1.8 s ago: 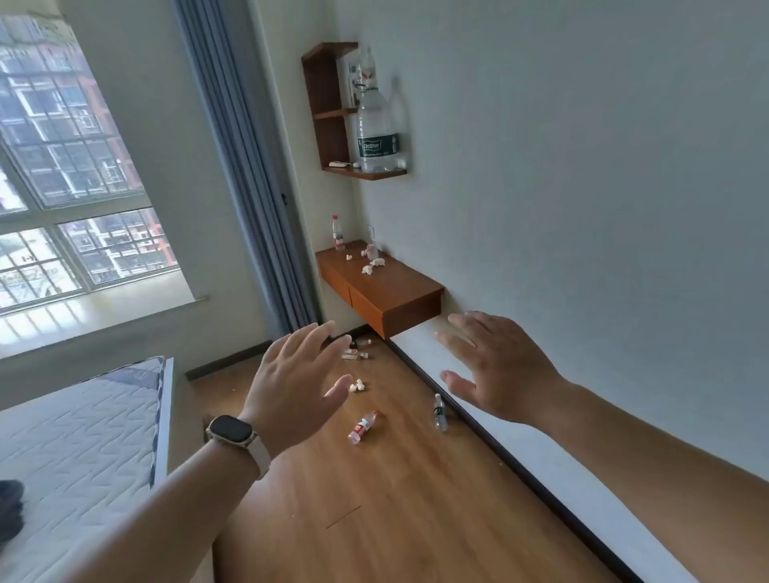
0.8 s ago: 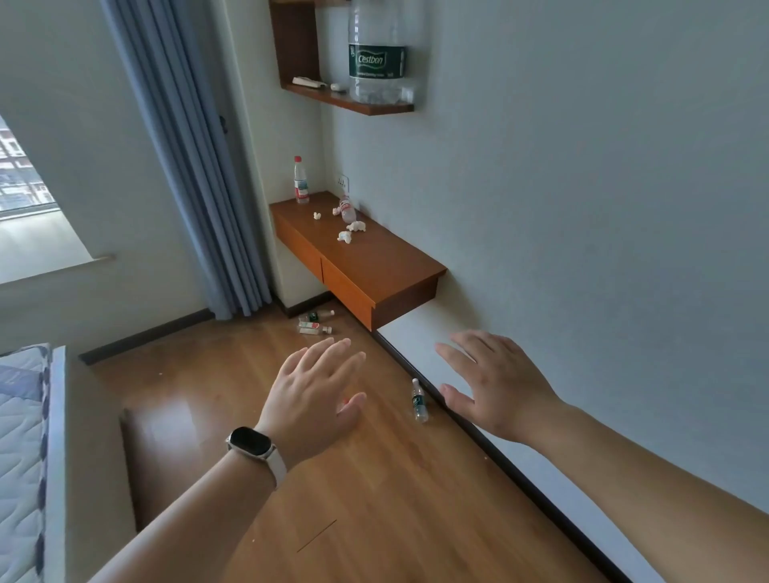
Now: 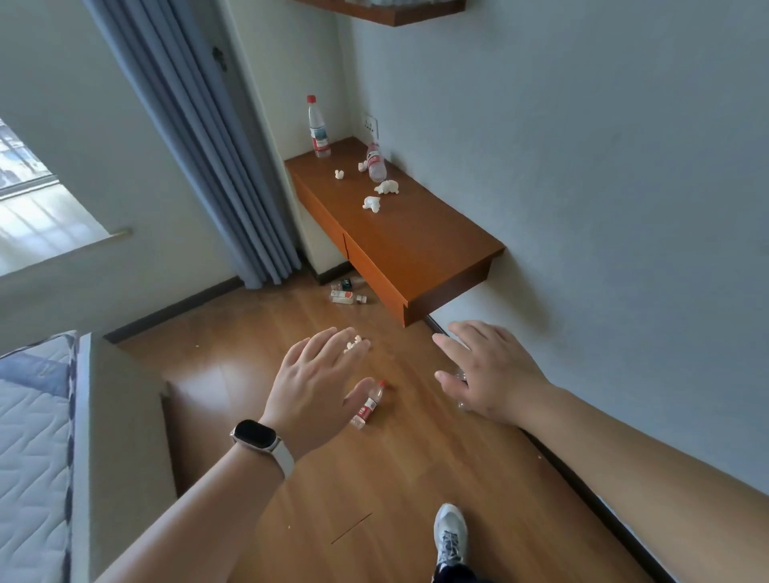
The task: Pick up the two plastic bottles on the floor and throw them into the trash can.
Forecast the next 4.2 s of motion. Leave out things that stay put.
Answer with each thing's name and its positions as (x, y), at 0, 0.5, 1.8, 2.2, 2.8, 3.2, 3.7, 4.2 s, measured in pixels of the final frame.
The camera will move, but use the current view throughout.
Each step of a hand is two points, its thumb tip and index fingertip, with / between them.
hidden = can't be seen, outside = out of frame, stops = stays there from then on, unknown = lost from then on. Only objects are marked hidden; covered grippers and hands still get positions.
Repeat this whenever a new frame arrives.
clear plastic bottle with red cap: (368, 405) (368, 405) (368, 405) (392, 399) (412, 398) (395, 384) (344, 377) (311, 352)
green-label plastic bottle with white cap: (463, 383) (463, 383) (463, 383) (463, 383) (464, 387) (431, 379) (391, 369) (379, 338)
left hand: (368, 380)/(364, 351) (378, 330)/(374, 311) (378, 412)/(369, 402) (394, 411)/(385, 397) (414, 410)/(404, 394) (399, 396)/(390, 384) (355, 389)/(340, 378) (327, 368)/(306, 352)
right hand: (444, 373)/(446, 346) (432, 331)/(432, 314) (432, 393)/(437, 382) (441, 392)/(448, 380) (456, 401)/(469, 384) (431, 394)/(433, 382) (394, 388)/(397, 367) (384, 361)/(385, 333)

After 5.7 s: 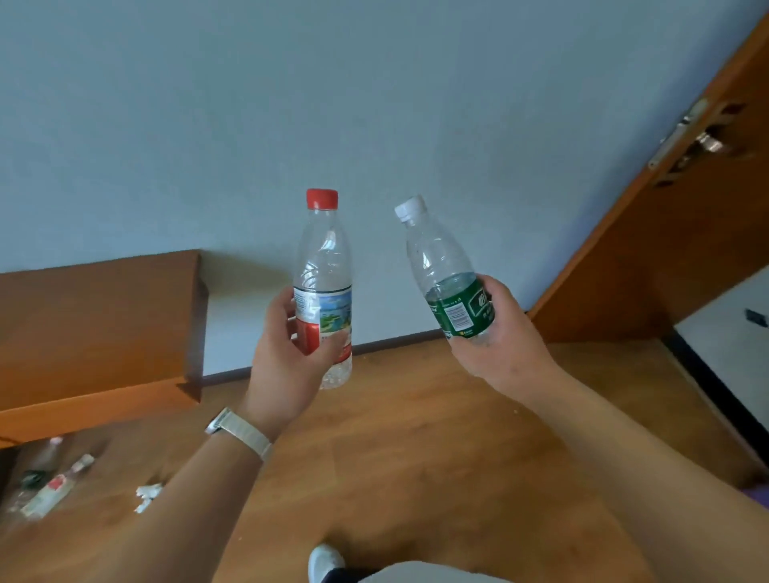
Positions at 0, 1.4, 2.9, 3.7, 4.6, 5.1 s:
clear plastic bottle with red cap: (323, 292) outside outside outside outside outside
green-label plastic bottle with white cap: (448, 282) outside outside outside outside outside
left hand: (344, 334)/(308, 290) outside outside outside outside outside
right hand: (449, 340)/(459, 280) outside outside outside outside outside

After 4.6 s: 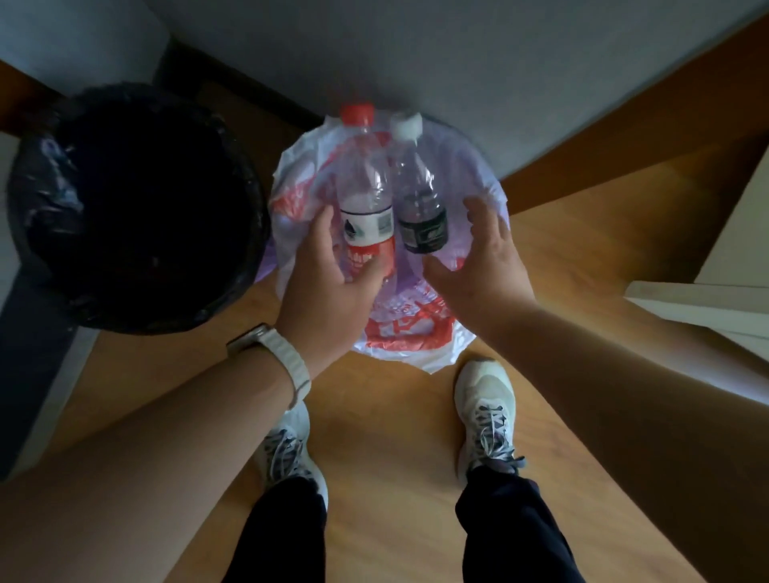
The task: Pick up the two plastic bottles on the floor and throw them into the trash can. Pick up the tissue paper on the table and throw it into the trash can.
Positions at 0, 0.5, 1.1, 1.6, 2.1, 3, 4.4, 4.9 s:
clear plastic bottle with red cap: (365, 207) (348, 231) (348, 231) hidden hidden hidden hidden hidden
green-label plastic bottle with white cap: (419, 204) (391, 321) (391, 321) hidden hidden hidden hidden hidden
left hand: (385, 256)/(335, 204) (339, 305)/(333, 210) unknown
right hand: (426, 257)/(465, 193) (511, 281)/(536, 187) unknown

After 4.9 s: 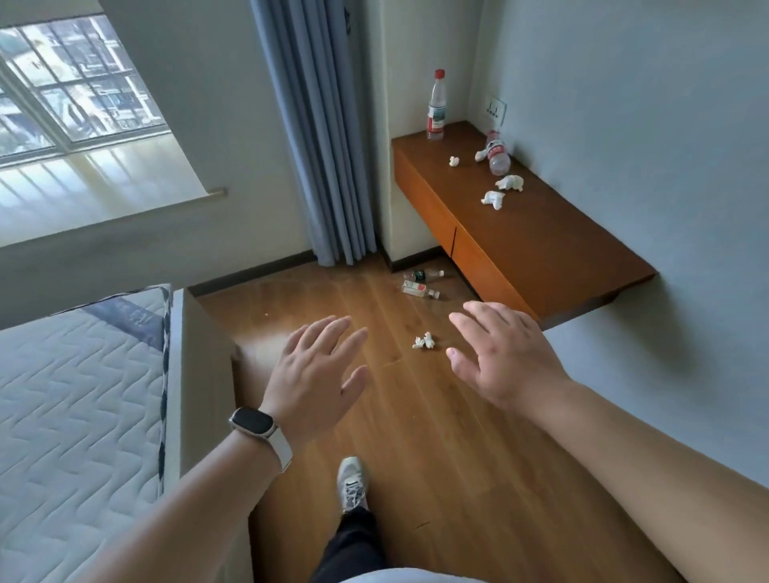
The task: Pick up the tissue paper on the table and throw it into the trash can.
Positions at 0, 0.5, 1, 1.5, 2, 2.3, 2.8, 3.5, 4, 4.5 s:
crumpled white tissue: (493, 200) (493, 200) (493, 200) (493, 200) (493, 200) (493, 200) (492, 205) (494, 170) (530, 169) (633, 233)
crumpled white tissue: (509, 183) (509, 183) (509, 183) (509, 183) (509, 183) (509, 183) (503, 192) (525, 172) (562, 184) (669, 271)
left hand: (364, 369)/(361, 335) (331, 247)/(337, 224) (367, 202)/(375, 186) (437, 168)/(440, 158) (482, 171)/(482, 163) (499, 188)/(495, 181) (491, 202)/(495, 198) (489, 173)/(498, 164) (525, 171)/(537, 163) (622, 236)/(646, 229)
right hand: (457, 350)/(461, 325) (407, 243)/(423, 231) (433, 204)/(450, 195) (487, 163)/(495, 159) (511, 165)/(516, 162) (507, 180)/(512, 171) (505, 192)/(506, 187) (522, 170)/(528, 165) (554, 178)/(567, 176) (656, 265)/(679, 267)

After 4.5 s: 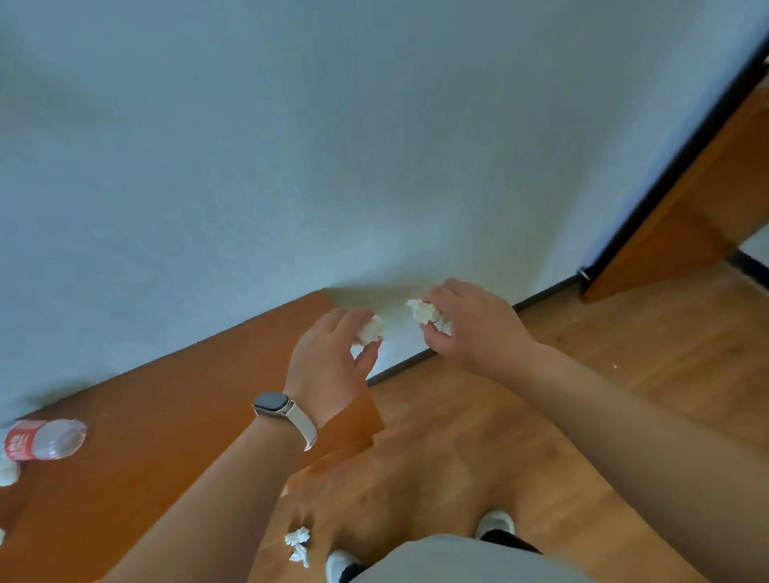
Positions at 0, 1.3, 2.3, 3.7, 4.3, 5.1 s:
crumpled white tissue: (369, 331) outside outside outside outside outside
crumpled white tissue: (427, 314) outside outside outside outside outside
left hand: (373, 343)/(370, 318) outside outside outside outside outside
right hand: (427, 326)/(430, 306) outside outside outside outside outside

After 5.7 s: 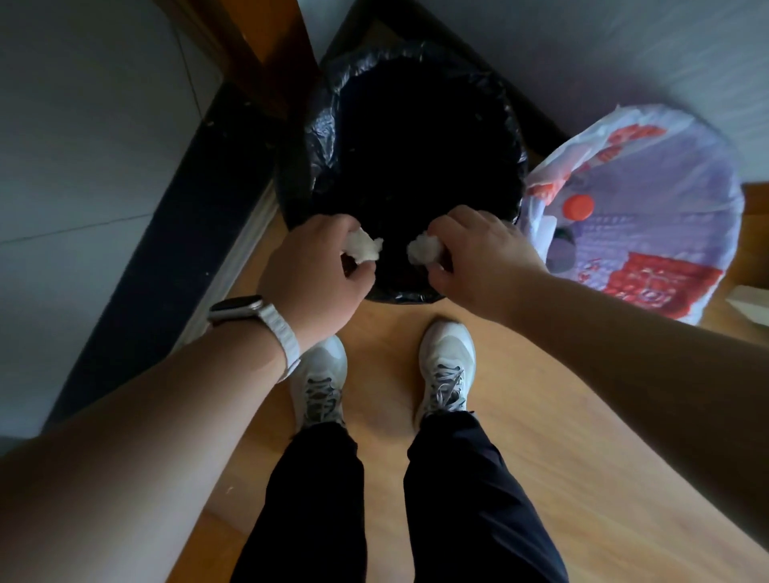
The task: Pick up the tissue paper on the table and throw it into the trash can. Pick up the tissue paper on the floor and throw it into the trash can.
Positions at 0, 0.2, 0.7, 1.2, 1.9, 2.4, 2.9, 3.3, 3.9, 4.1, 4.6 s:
crumpled white tissue: (362, 246) (377, 198) (377, 198) (377, 198) hidden hidden hidden hidden hidden hidden hidden
crumpled white tissue: (424, 249) (392, 227) (392, 227) (392, 227) hidden hidden hidden hidden hidden hidden hidden
left hand: (370, 260)/(359, 230) (374, 271)/(359, 227) (291, 307)/(295, 77) unknown
right hand: (432, 267)/(435, 237) (434, 269)/(441, 236) (697, 223)/(685, 47) unknown

